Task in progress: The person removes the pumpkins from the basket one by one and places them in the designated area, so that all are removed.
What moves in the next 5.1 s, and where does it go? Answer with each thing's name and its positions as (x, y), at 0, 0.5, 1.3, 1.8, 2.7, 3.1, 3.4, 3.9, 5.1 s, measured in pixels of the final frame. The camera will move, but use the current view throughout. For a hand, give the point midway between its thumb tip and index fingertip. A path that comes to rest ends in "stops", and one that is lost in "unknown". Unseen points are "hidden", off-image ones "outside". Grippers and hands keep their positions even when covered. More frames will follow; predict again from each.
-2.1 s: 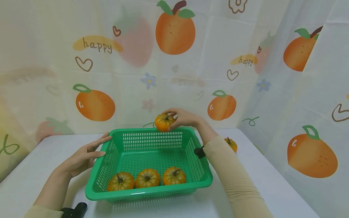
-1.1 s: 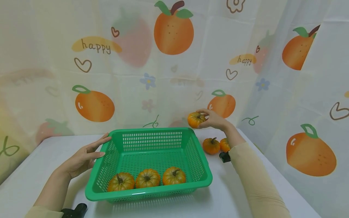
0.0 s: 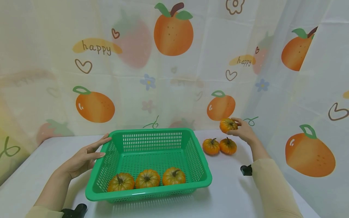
small orange pumpkin: (228, 126) (239, 132) (246, 144) stops
right hand: (225, 125) (235, 130) (243, 142) (243, 145) (242, 144) (245, 140) (245, 134) (237, 121) (203, 107)

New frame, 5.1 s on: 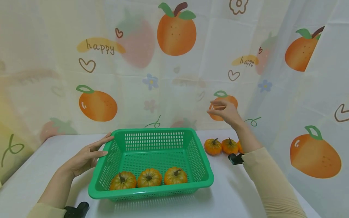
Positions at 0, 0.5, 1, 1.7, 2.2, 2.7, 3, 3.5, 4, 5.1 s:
right hand: (205, 107) (191, 106) (176, 111) (160, 140) (159, 156) (164, 168) (166, 171) (168, 172) (168, 172) (166, 166)

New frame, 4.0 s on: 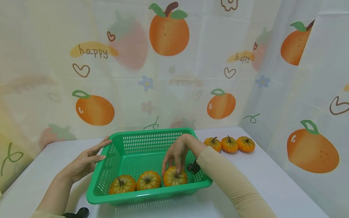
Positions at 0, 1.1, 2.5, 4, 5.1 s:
small orange pumpkin: (175, 177) (172, 173) (179, 151) (214, 148) (219, 165)
right hand: (167, 174) (164, 168) (172, 145) (209, 142) (214, 158)

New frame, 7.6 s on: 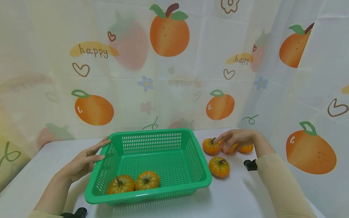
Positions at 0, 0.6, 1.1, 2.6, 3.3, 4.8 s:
right hand: (216, 146) (204, 133) (189, 130) (145, 145) (139, 166) (145, 180)

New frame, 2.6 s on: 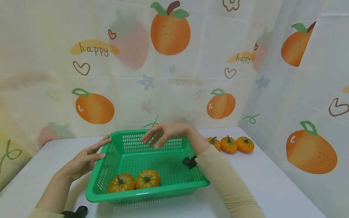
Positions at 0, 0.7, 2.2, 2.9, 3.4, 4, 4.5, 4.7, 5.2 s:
small orange pumpkin: (148, 180) (148, 180) (149, 180) (150, 175) (151, 165) (154, 151) (162, 142) (166, 141) (178, 137)
right hand: (146, 144) (140, 164) (146, 178) (148, 171) (148, 160) (152, 147) (159, 139) (164, 138) (175, 135)

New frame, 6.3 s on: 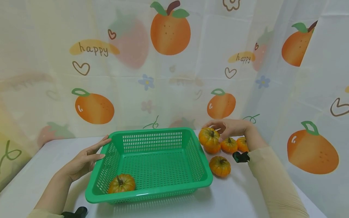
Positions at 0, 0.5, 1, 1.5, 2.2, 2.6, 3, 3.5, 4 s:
small orange pumpkin: (209, 137) (226, 144) (240, 153) (242, 160) (240, 164) stops
right hand: (206, 135) (223, 142) (236, 150) (238, 157) (236, 161) (236, 161) (236, 160) (236, 159) (235, 145)

